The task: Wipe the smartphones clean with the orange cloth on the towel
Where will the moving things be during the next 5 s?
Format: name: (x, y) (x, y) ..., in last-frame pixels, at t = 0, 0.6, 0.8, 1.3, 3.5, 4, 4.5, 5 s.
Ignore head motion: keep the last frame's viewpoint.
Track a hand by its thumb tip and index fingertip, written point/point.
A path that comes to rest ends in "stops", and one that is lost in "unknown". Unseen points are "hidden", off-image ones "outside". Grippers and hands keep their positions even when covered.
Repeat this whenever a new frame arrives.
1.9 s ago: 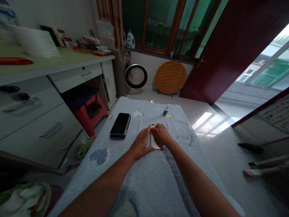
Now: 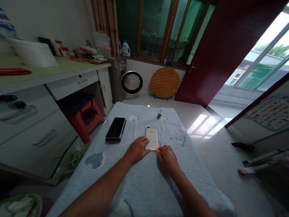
white and gold smartphone: (151, 139) (151, 139) (151, 139) (151, 139) hidden (173, 130) stops
orange cloth: (158, 151) (160, 140) (160, 139) (163, 137) (167, 141) (167, 141) (167, 141) (164, 139)
left hand: (150, 150)/(151, 142) (151, 152)/(146, 137) (151, 151)/(146, 137) (150, 151)/(146, 138) (147, 142)/(149, 136) (147, 144)/(150, 137) (132, 130)/(129, 121) (122, 132)/(113, 127)
right hand: (159, 150)/(158, 154) (161, 140)/(160, 140) (162, 139)/(160, 139) (165, 137)/(165, 138) unknown

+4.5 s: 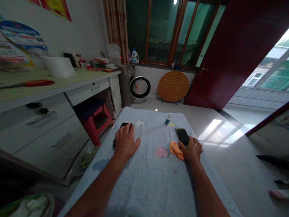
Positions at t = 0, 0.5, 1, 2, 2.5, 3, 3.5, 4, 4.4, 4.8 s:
orange cloth: (176, 150) (173, 147) (170, 147) (163, 144) (156, 148) (158, 143) (151, 136) (158, 135) (151, 144) (157, 156)
silver iPhone with black front: (124, 130) (124, 133) (125, 133) (155, 146) (154, 146) (154, 147) (153, 150) (154, 147) stops
left hand: (139, 137)/(135, 127) (128, 139)/(120, 133) (127, 138)/(118, 128) (156, 156)/(150, 145) (155, 161)/(151, 150) (156, 160)/(154, 146) (157, 160)/(154, 148) (157, 160)/(154, 146) (155, 159)/(151, 138) (156, 160)/(154, 145)
right hand: (181, 141)/(188, 137) (175, 148)/(174, 143) (171, 149)/(170, 148) (165, 147)/(161, 145) (158, 152)/(155, 152) (159, 145)/(157, 146) (151, 136)/(151, 139) (158, 135)/(157, 137) (152, 147)/(149, 147) (159, 158)/(155, 161)

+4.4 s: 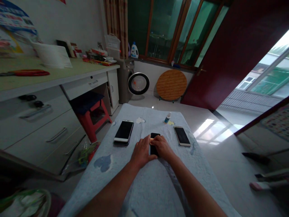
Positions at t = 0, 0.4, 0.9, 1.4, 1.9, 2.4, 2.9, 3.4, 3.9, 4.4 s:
orange cloth: (152, 141) (157, 153) (151, 151) (159, 151) (155, 137) (156, 149) (155, 132) (160, 134) (163, 149) (162, 147)
left hand: (156, 156)/(152, 136) (156, 157)/(154, 142) stops
right hand: (152, 144)/(149, 145) (159, 156)/(156, 158) (152, 155)/(150, 156) (162, 153)/(158, 154) (156, 138)/(154, 140) (156, 151)/(155, 153) (155, 132)/(155, 134) (160, 134)/(160, 136) (163, 149)/(162, 152) (163, 147)/(161, 148)

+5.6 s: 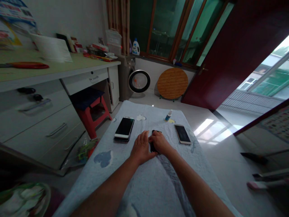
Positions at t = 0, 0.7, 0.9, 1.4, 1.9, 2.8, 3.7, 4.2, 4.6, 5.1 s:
orange cloth: (150, 140) (154, 144) (158, 135) (150, 131) (162, 134) (157, 155) (158, 143) (155, 132) (151, 148) (151, 135)
left hand: (155, 152)/(149, 132) (156, 154)/(155, 139) (156, 154)/(155, 138) (156, 154)/(156, 139) (157, 154)/(155, 139) (152, 146)/(155, 139) (153, 149)/(154, 138) (155, 153)/(154, 138) (154, 152)/(150, 131) (154, 152)/(152, 135)
right hand: (150, 141)/(149, 142) (157, 144)/(153, 146) (160, 137)/(156, 137) (151, 130)/(151, 131) (162, 134)/(163, 136) (157, 157)/(156, 160) (158, 146)/(156, 144) (156, 132)/(155, 133) (153, 150)/(150, 150) (152, 135)/(150, 135)

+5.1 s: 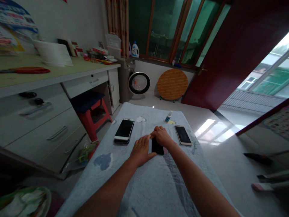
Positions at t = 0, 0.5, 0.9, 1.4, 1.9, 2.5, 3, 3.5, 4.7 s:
orange cloth: (151, 136) (152, 141) (153, 130) (163, 133) (164, 158) (155, 156) (153, 149) (160, 133) (166, 144)
left hand: (154, 153)/(152, 136) (156, 154)/(156, 145) (156, 154)/(156, 144) (156, 154)/(157, 144) (157, 154)/(156, 144) (151, 147)/(156, 145) (152, 149)/(157, 145) (156, 155)/(156, 144) (156, 154)/(156, 144)
right hand: (152, 136)/(150, 137) (152, 140)/(150, 140) (155, 130)/(152, 130) (164, 134)/(162, 134) (167, 158)/(163, 160) (154, 154)/(154, 155) (154, 149)/(152, 147) (161, 133)/(161, 133) (167, 145)/(164, 143)

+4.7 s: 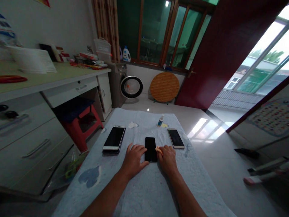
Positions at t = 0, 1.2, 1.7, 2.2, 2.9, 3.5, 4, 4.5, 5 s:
orange cloth: (158, 149) (156, 150) (156, 151) (150, 154) (151, 150) (150, 146) (151, 142) (143, 137) (151, 138)
silver iPhone with black front: (151, 149) (146, 143) (148, 146) (148, 147) (148, 149) (148, 150) (148, 151) (149, 154) (148, 150)
left hand: (148, 162)/(148, 151) (148, 152)/(147, 146) (142, 152)/(144, 144) (148, 159)/(144, 152) (148, 162)/(148, 150) stops
right hand: (159, 151)/(157, 149) (156, 153)/(153, 149) (155, 154)/(153, 149) (150, 158)/(148, 158) (151, 152)/(149, 153) (150, 148)/(148, 149) (150, 144)/(149, 145) (142, 138)/(142, 139) (149, 136)/(150, 137)

